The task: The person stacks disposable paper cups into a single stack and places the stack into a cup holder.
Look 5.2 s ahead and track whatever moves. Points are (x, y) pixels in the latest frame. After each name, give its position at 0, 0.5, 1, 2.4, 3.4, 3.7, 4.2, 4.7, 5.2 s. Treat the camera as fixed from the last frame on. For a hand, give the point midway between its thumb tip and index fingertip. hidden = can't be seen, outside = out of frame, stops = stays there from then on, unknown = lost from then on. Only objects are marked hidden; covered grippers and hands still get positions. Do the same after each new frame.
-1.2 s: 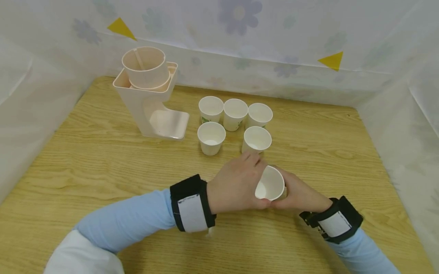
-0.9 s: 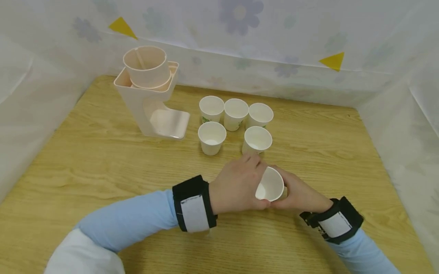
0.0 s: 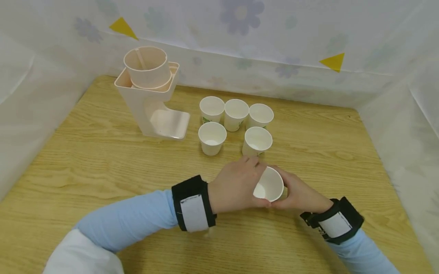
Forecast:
white paper cup: (212, 138) (212, 138) (216, 138) (261, 145) (276, 175) (275, 177) (274, 178) stops
left hand: (269, 187) (231, 139) (222, 132) (268, 144) (286, 175) (284, 176) (282, 177) (281, 180) (281, 184)

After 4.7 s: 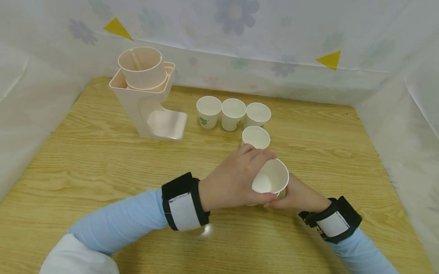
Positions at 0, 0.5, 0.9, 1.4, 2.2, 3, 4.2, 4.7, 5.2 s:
left hand: (278, 179) (278, 183) (277, 184) (277, 187) (275, 188) (275, 187) (262, 140) (261, 138) (259, 138)

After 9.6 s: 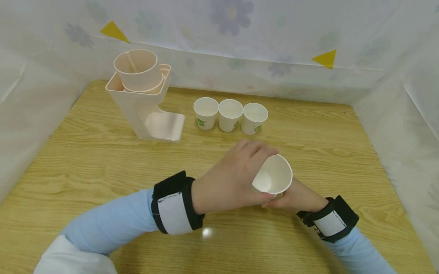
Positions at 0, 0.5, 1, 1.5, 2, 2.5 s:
stack of white paper cups: (264, 196) (263, 194) (262, 193) (262, 191) (262, 190) (255, 183)
white paper cup: (270, 176) (266, 181) (264, 182) (263, 183) (263, 183) (258, 176)

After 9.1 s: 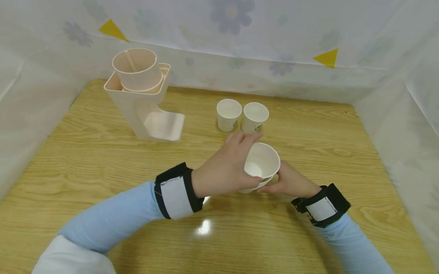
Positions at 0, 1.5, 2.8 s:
left hand: (264, 156) (261, 162) (234, 113)

